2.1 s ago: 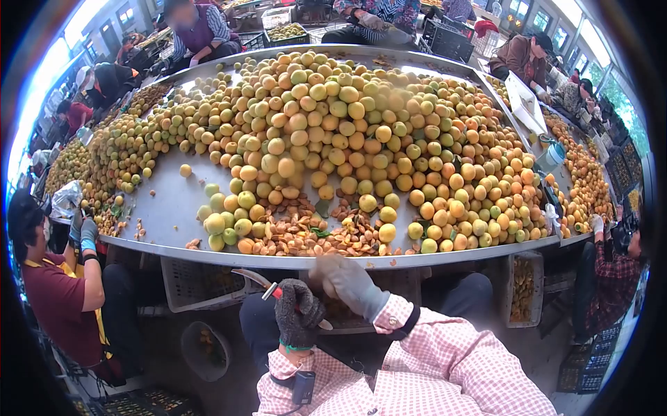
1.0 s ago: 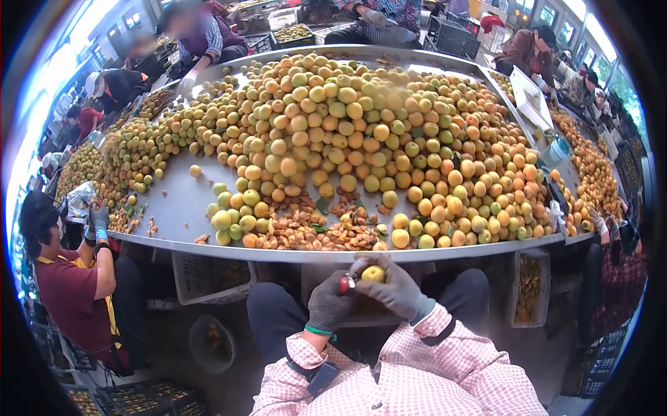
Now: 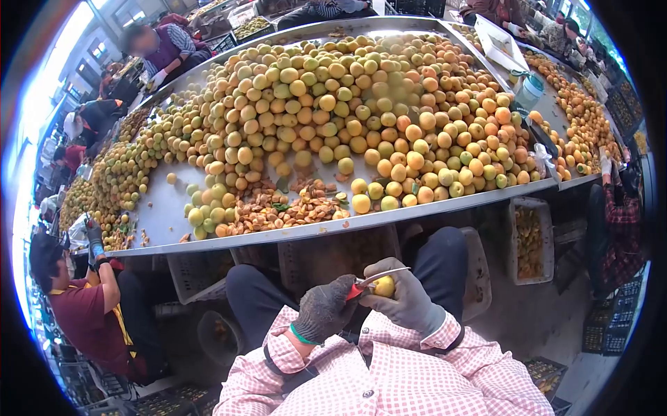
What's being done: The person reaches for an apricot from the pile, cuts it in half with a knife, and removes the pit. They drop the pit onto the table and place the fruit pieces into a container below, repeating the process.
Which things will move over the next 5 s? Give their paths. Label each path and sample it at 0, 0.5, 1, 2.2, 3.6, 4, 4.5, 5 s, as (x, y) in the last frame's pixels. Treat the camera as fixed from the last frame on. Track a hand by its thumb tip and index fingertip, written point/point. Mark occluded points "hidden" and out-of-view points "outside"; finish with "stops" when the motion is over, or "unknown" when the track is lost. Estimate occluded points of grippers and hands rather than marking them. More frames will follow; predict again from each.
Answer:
red-handled curved knife: (360, 286) (362, 286) (368, 268) (355, 302) (358, 292) (362, 300) (367, 280) (366, 291)
yellow apricot: (382, 286) (382, 286) (386, 273) (386, 297) (402, 285) (401, 293) (394, 275) (414, 253)
left hand: (357, 298)/(356, 279) (365, 299)/(361, 283) (373, 286)/(367, 262) (353, 310)/(353, 294) (366, 305)/(362, 290) (357, 307)/(361, 286) (363, 290)/(362, 276) (373, 304)/(366, 290)
right hand: (363, 304)/(369, 278) (364, 303)/(371, 274) (375, 288)/(376, 263) (373, 319)/(375, 276) (385, 304)/(390, 269) (380, 310)/(394, 275) (380, 286)/(384, 257) (433, 249)/(406, 238)

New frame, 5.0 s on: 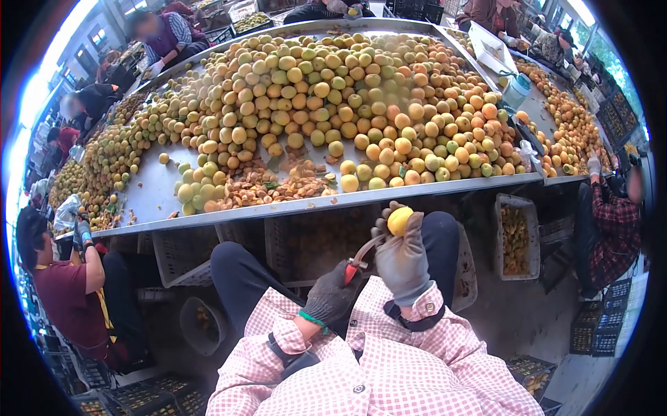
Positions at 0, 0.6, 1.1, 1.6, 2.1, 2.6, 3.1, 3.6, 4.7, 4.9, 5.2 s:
red-handled curved knife: (353, 265) (344, 241) (348, 250) (332, 234) (342, 236) (333, 227) (326, 240) (319, 221) (296, 211) (294, 218) (285, 233)
yellow apricot: (401, 222) (371, 257) (357, 268) (347, 260) (359, 261) (348, 252) (343, 270) (340, 245) (360, 239) (343, 288) (348, 298)
left hand: (360, 278)/(353, 265) (367, 266)/(347, 237) (372, 278)/(351, 234) (363, 261)/(350, 236) (363, 259)/(350, 230) (348, 239)/(343, 227) (341, 251)/(344, 239) (337, 237)/(335, 226) (319, 222)/(320, 215) (317, 229)/(325, 225) (312, 241)/(328, 234)
right hand: (420, 217)/(394, 208) (382, 233)/(368, 243) (351, 256)/(356, 251) (350, 242)/(350, 245) (368, 248)/(356, 253) (357, 230)/(351, 236) (358, 252)/(352, 253) (340, 239)/(337, 228) (366, 228)/(358, 228) (345, 265)/(329, 276) (341, 278)/(332, 279)

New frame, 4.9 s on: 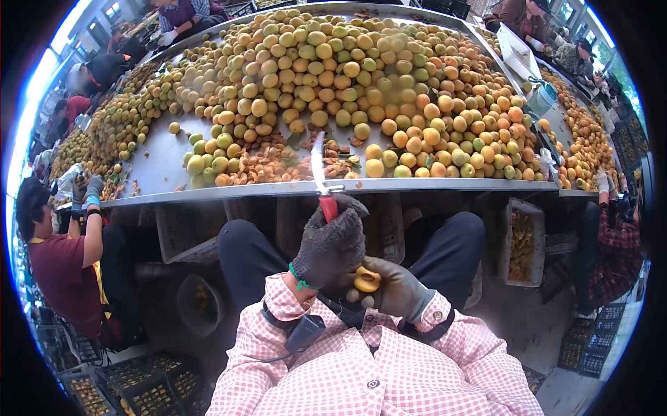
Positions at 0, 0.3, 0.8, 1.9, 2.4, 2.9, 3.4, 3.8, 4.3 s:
red-handled curved knife: (326, 200) (315, 216) (307, 222) (316, 240) (333, 245) (333, 221) (320, 211) (308, 217) (296, 203)
yellow apricot: (366, 280) (372, 291) (373, 281) (378, 286) (383, 285) (378, 291) (371, 288) (362, 286) (368, 258)
left hand: (352, 214)/(359, 210) (346, 227)/(362, 221) (326, 204)/(340, 201) (341, 225)/(354, 217) (366, 232)/(370, 226) (366, 216)/(374, 214) (348, 201)/(356, 206) (336, 207)/(345, 210) (310, 190)/(311, 202)
right hand: (370, 255)/(352, 265) (366, 269)/(355, 269) (371, 283)/(363, 266) (373, 291)/(369, 267) (377, 290)/(373, 264) (373, 296)/(369, 267) (370, 286)/(367, 277) (353, 290)/(356, 277) (367, 246)/(355, 243)

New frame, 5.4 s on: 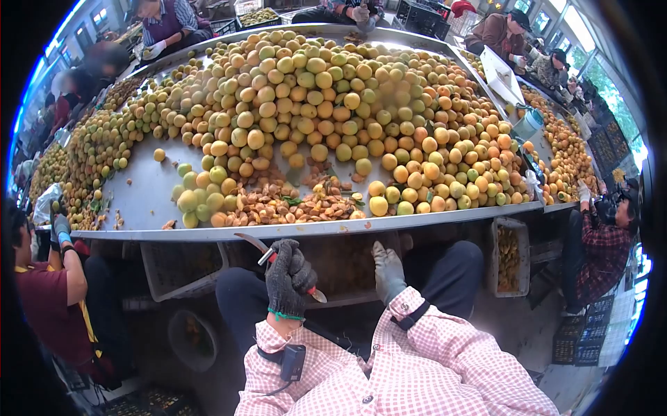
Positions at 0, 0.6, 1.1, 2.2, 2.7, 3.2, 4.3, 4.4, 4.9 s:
red-handled curved knife: (271, 256) (286, 249) (316, 241) (321, 244) (331, 253) (333, 263) (342, 269) (335, 270) (336, 273)
pale yellow-green apricot: hidden hidden hidden (430, 195) (503, 270) hidden hidden hidden hidden
left hand: (288, 246)/(291, 253) (306, 241)/(310, 242) (335, 238)/(338, 240) (343, 242)/(344, 243) (348, 257)/(349, 257) (349, 263)/(349, 265) (356, 269)/(352, 279) (351, 271)/(347, 279) (350, 280)/(345, 285)
right hand: (372, 246)/(362, 253) (407, 203)/(416, 168) (427, 159)/(422, 145) (434, 195)/(423, 190) (512, 266)/(501, 263) (464, 297)/(465, 298) (500, 175)/(503, 170) (497, 182)/(500, 170) (488, 172)/(492, 149)

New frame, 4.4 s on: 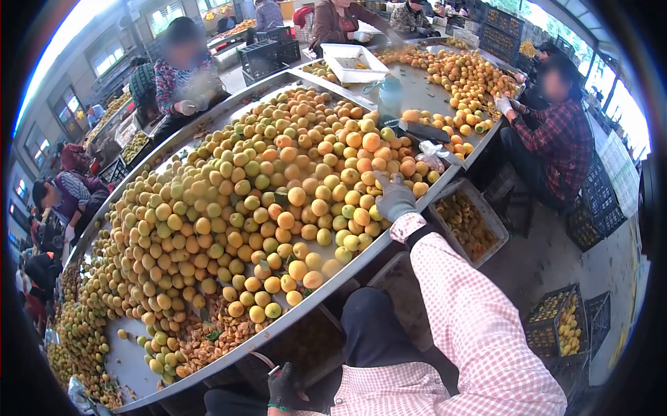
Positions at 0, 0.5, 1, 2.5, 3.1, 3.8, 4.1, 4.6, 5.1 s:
red-handled curved knife: (275, 370) (285, 367) (282, 370) (290, 370) stops
yellow apricot: hidden (349, 170) (424, 240) hidden hidden hidden hidden hidden hidden
orange apricot: hidden hidden (376, 206) (414, 245) (419, 327) hidden hidden hidden hidden
left hand: (290, 364)/(291, 372) (299, 366)/(299, 371) (296, 366)/(297, 369) (303, 366)/(304, 369) (304, 366)/(305, 373) (307, 371)/(305, 371) (309, 372)/(307, 369) (309, 374)/(307, 368) (306, 367)/(304, 370)
right hand: (380, 197)/(378, 180) (361, 198)/(351, 171) (423, 235)/(421, 225) (417, 255)/(407, 237) (399, 215)/(401, 197) (382, 205)/(385, 198) (383, 207)/(371, 195) (372, 212)/(379, 198) (377, 211)/(377, 201)

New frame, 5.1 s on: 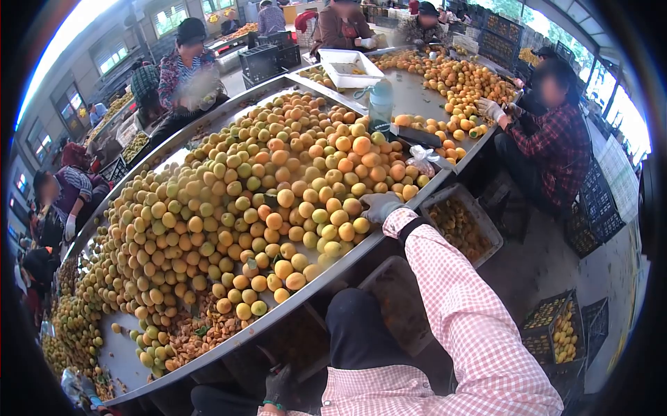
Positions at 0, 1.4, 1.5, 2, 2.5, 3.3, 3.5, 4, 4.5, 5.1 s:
yellow-orange apricot: hidden (396, 198) (406, 216) hidden hidden hidden hidden hidden hidden hidden
yellow-green apricot: hidden hidden hidden hidden hidden hidden hidden (303, 221) (366, 263) (383, 265)
right hand: (364, 214)/(364, 204) (408, 188)/(392, 191) (413, 205)/(398, 216) (411, 269)/(412, 262) (382, 213)/(384, 205) (425, 268)/(424, 265) (365, 249)/(361, 240) (305, 236)/(307, 218) (358, 275)/(368, 256) (396, 252)/(371, 261)

